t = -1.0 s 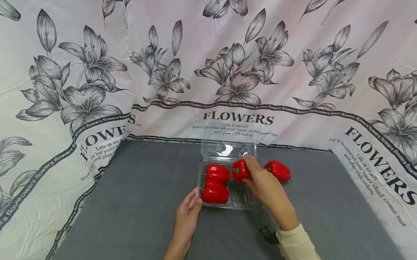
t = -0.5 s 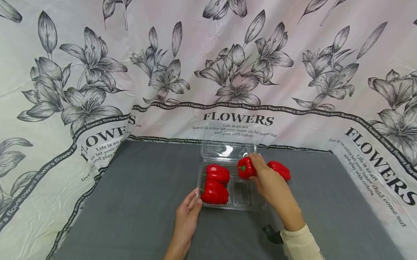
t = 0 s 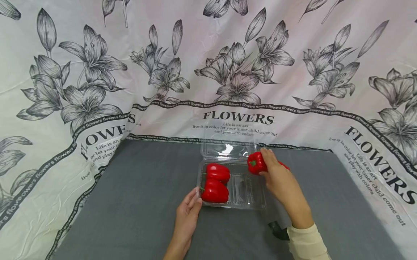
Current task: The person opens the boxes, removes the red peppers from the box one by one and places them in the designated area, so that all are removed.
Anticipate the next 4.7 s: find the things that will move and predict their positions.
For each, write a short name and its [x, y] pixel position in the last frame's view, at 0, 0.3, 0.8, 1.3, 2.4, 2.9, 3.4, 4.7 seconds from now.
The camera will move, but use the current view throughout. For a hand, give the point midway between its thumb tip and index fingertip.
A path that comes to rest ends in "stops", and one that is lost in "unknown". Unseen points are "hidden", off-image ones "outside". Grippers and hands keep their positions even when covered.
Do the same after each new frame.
red bell pepper: [258, 163] [264, 161] [272, 160] [281, 160] [299, 163] [305, 166] [307, 168] [306, 172]
right hand: [264, 161] [270, 159] [278, 158] [288, 157] [305, 160] [310, 162] [313, 164] [309, 171]

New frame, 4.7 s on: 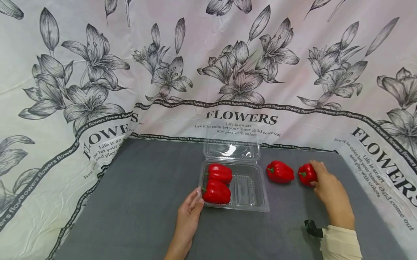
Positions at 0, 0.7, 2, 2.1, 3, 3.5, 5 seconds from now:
right hand: [313, 172] [313, 172] [285, 167] [281, 167] [245, 171] [232, 179] [214, 190]

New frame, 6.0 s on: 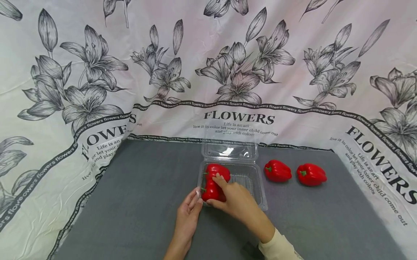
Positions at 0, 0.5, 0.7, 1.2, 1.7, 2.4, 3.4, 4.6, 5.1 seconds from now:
red bell pepper: [214, 191] [213, 191] [213, 191] [213, 189] [213, 188] [216, 189] [231, 181] [259, 176] [271, 177]
right hand: [214, 188] [215, 188] [215, 188] [217, 188] [218, 186] [221, 185] [234, 179] [260, 175] [273, 175]

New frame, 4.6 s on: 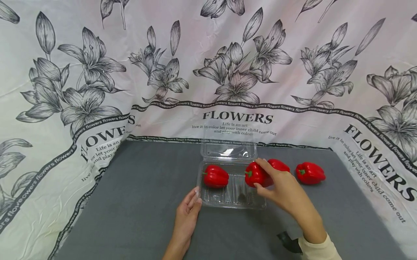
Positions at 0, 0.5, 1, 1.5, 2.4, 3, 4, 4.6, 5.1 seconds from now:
red bell pepper: [257, 175] [269, 176] [277, 178] [281, 182] [282, 189] [282, 192] stops
right hand: [259, 174] [271, 174] [279, 175] [281, 179] [280, 188] [279, 190] [281, 189] [273, 181] [261, 176]

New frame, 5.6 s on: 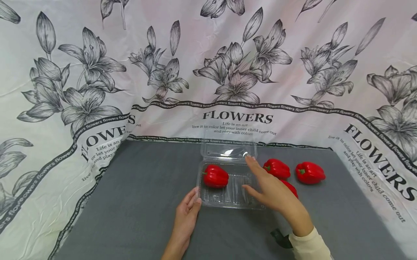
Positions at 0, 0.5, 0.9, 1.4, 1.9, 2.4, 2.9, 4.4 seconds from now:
right hand: [247, 172] [233, 172] [224, 175] [216, 177] [214, 176] [213, 175] [213, 174] [216, 172]

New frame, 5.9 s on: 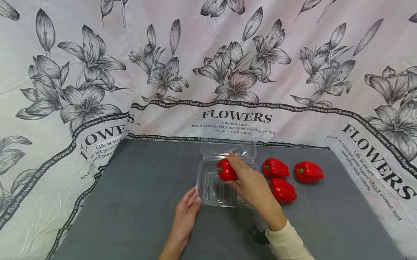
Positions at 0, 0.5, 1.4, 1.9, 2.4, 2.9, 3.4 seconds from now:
red bell pepper: [229, 170] [237, 168] [256, 165] [271, 165] [284, 166] [293, 168] [300, 171]
right hand: [230, 169] [238, 168] [258, 164] [273, 164] [286, 165] [296, 167] [302, 169]

